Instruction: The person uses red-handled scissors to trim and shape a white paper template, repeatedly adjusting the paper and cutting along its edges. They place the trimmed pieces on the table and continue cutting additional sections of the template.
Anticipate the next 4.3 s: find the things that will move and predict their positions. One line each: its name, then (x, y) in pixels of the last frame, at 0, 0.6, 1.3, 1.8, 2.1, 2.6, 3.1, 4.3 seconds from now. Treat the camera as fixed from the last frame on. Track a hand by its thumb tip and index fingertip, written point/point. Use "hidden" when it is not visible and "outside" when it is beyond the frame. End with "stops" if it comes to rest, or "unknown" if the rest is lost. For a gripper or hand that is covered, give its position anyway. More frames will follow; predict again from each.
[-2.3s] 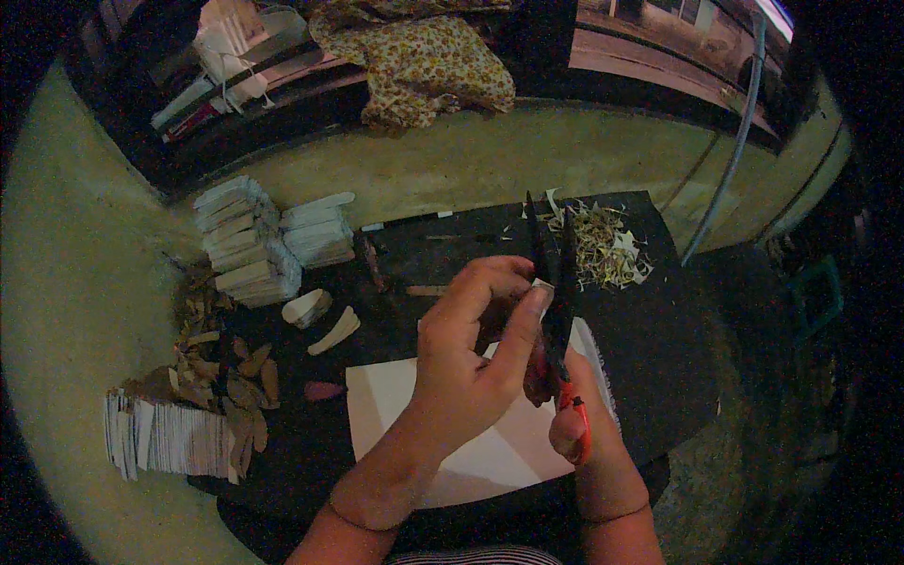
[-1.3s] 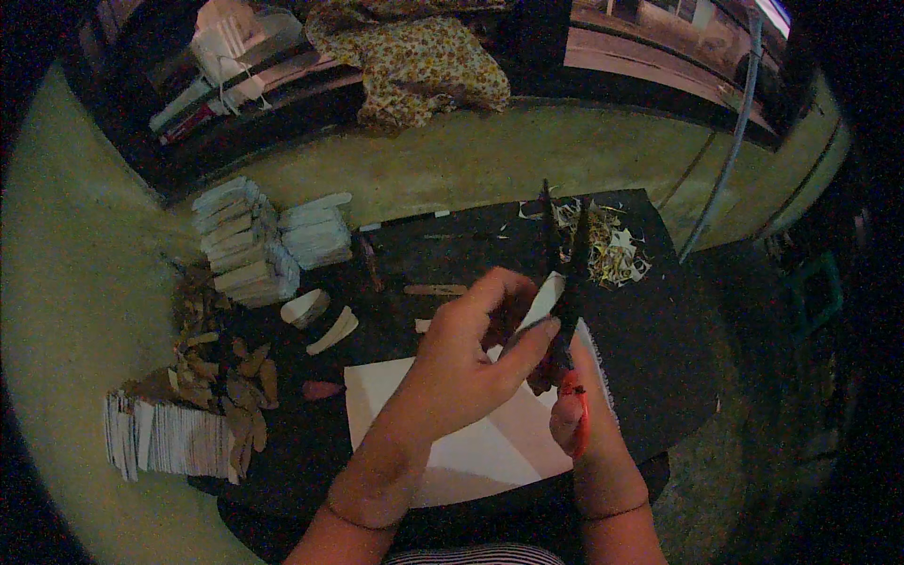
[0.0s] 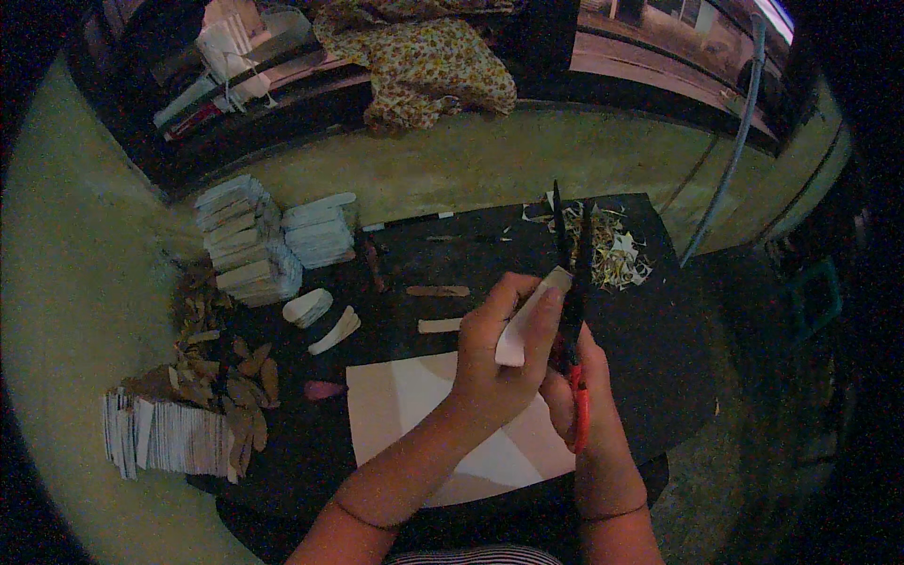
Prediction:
red-handled scissors: (571, 325) (556, 329) (553, 328) (557, 329) (558, 328) (558, 329) (553, 329) (551, 330)
white paper template strip: (528, 318) (511, 306) (505, 306) (509, 305) (511, 306) (495, 309) (488, 309) (479, 302)
left hand: (556, 302)/(549, 299) (539, 286)/(530, 285) (534, 285)/(527, 286) (541, 292)/(531, 290) (543, 291)/(534, 292) (541, 289)/(534, 283) (537, 288)/(532, 284) (532, 284)/(523, 276)
right hand: (525, 368)/(546, 318) (548, 417)/(537, 314) (570, 415)/(528, 327) (586, 413)/(523, 338) (594, 392)/(525, 336) (583, 415)/(526, 334) (572, 417)/(525, 336) (579, 414)/(521, 346)

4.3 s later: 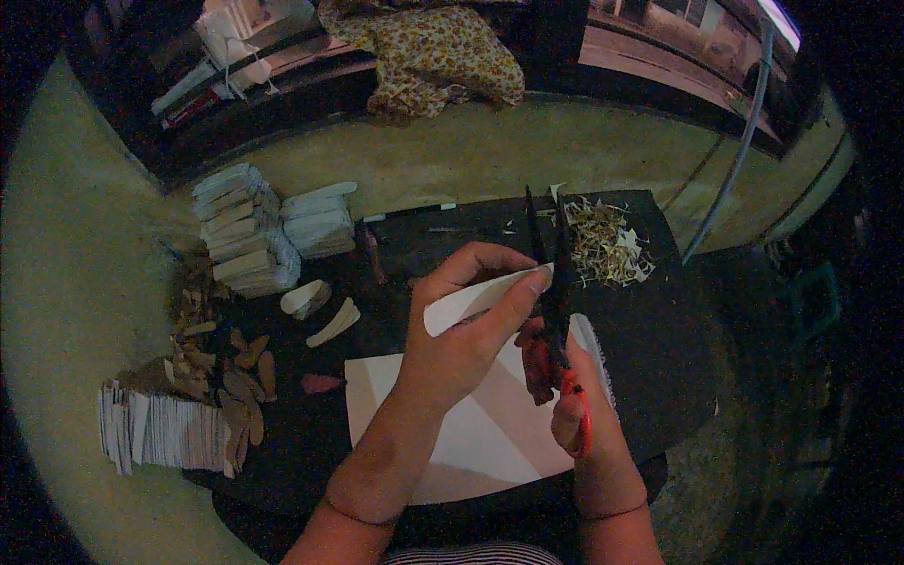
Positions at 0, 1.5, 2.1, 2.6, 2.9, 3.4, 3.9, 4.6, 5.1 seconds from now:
white paper template strip: (483, 295) (473, 261) (477, 242) (481, 241) (484, 231) (504, 216) (499, 218) (496, 219) (517, 222)
left hand: (538, 277)/(528, 269) (522, 272)/(495, 232) (514, 268)/(485, 223) (518, 269)/(489, 220) (512, 267)/(484, 225) (511, 260)/(482, 225) (521, 272)/(516, 250) (509, 275)/(506, 252) (524, 279)/(520, 252)
right hand: (585, 410)/(524, 341) (568, 410)/(520, 343) (567, 410)/(524, 352) (569, 413)/(521, 346) (567, 412)/(522, 356) (549, 400)/(523, 348) (556, 395)/(523, 339) (563, 404)/(523, 353) (579, 406)/(525, 342)

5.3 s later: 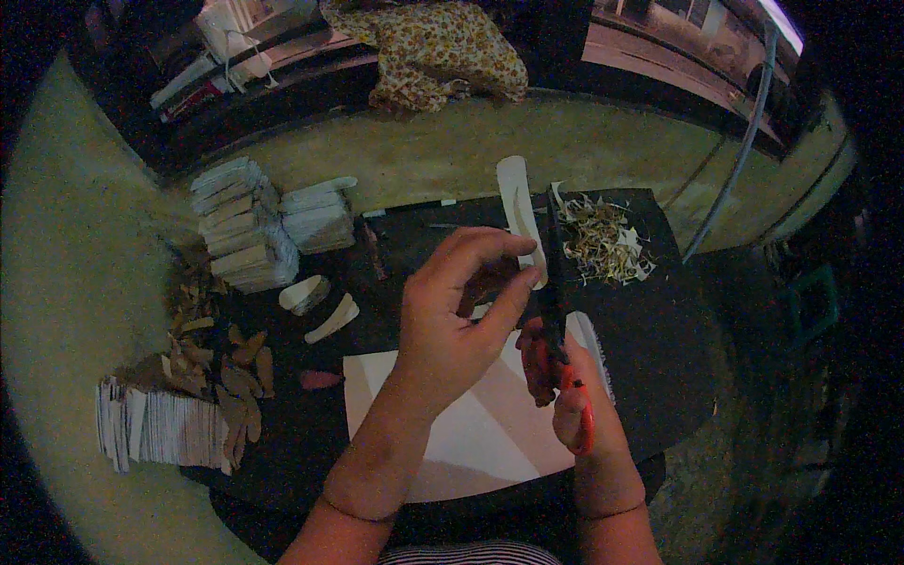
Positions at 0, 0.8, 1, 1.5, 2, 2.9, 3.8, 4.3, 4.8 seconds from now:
red-handled scissors: (554, 321) (556, 321) (557, 320) (571, 312) (550, 325) stops
left hand: (525, 279)/(523, 249) (533, 281)/(527, 250) (535, 280)/(528, 248) (536, 292)/(522, 220) (524, 293)/(501, 204) stops
right hand: (585, 406)/(525, 341) (574, 402)/(527, 337) (574, 399)/(529, 343) (574, 379)/(539, 326) (562, 405)/(522, 330) (576, 415)/(517, 340) (571, 414)/(524, 343) stops

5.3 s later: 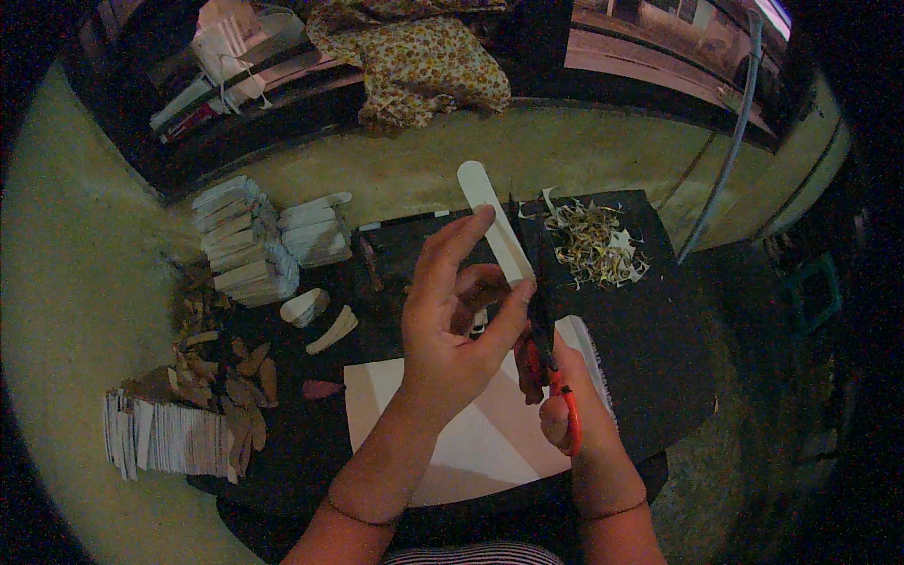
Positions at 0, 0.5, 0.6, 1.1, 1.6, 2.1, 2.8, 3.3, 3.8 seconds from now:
left hand: (519, 292)/(482, 214) (517, 293)/(485, 214) (522, 293)/(490, 213) (511, 293)/(483, 210) (516, 293)/(488, 211) (514, 292)/(491, 214) (498, 273)/(471, 214) (507, 282)/(485, 217) (510, 282)/(486, 218)
right hand: (561, 413)/(513, 337) (549, 413)/(518, 327) (552, 411)/(519, 331) (553, 392)/(521, 348) (563, 409)/(515, 344) (553, 407)/(521, 349) (545, 410)/(518, 341) (543, 410)/(515, 344) (550, 412)/(520, 350)

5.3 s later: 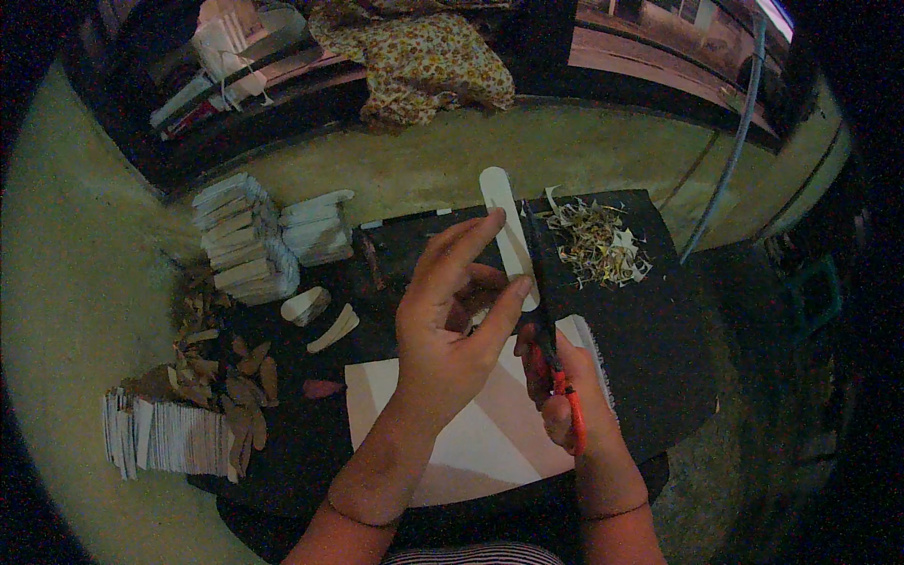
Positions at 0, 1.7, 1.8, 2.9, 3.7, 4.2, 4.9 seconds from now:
red-handled scissors: (547, 329) (550, 330) (552, 330) (561, 323) (557, 327) (563, 319) (555, 322)
white paper template strip: (510, 239) (518, 254) (520, 253) (533, 255) (528, 255) (528, 255) (519, 252)
left hand: (519, 287)/(499, 216) (523, 278)/(515, 280) (525, 278)/(517, 280) (533, 281)/(525, 284) (533, 281)/(530, 280) (527, 277)/(520, 268) (526, 280)/(485, 230)
right hand: (562, 411)/(522, 352) (567, 409)/(525, 351) (568, 411)/(527, 352) (570, 390)/(535, 344) (556, 372)/(534, 341) (573, 373)/(538, 329) (573, 389)/(527, 337)

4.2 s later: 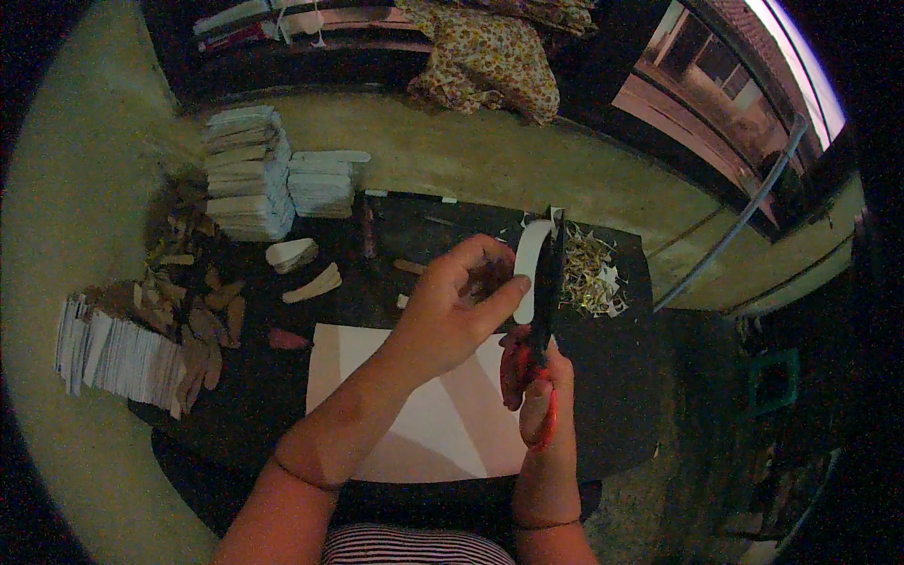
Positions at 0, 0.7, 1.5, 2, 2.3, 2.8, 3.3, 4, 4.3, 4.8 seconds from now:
white paper template strip: (527, 266) (522, 261) (515, 259) (519, 252) (524, 247) (528, 246) (529, 249) (523, 256) (521, 293) (534, 318)
left hand: (521, 286)/(516, 276) (521, 288)/(495, 232) (515, 283)/(485, 235) (514, 276)/(495, 250) (517, 283)/(514, 264) (522, 291)/(524, 262) (525, 295)/(525, 267) (521, 291)/(523, 252) (515, 289)/(514, 256) (525, 292)/(526, 271)
right hand: (543, 385)/(512, 338) (543, 398)/(500, 343) (533, 407)/(501, 345) (532, 392)/(507, 349) (535, 397)/(507, 345) (541, 403)/(506, 337) (544, 400)/(507, 348) (536, 384)/(514, 351) (527, 393)/(519, 334) (529, 402)/(519, 337)

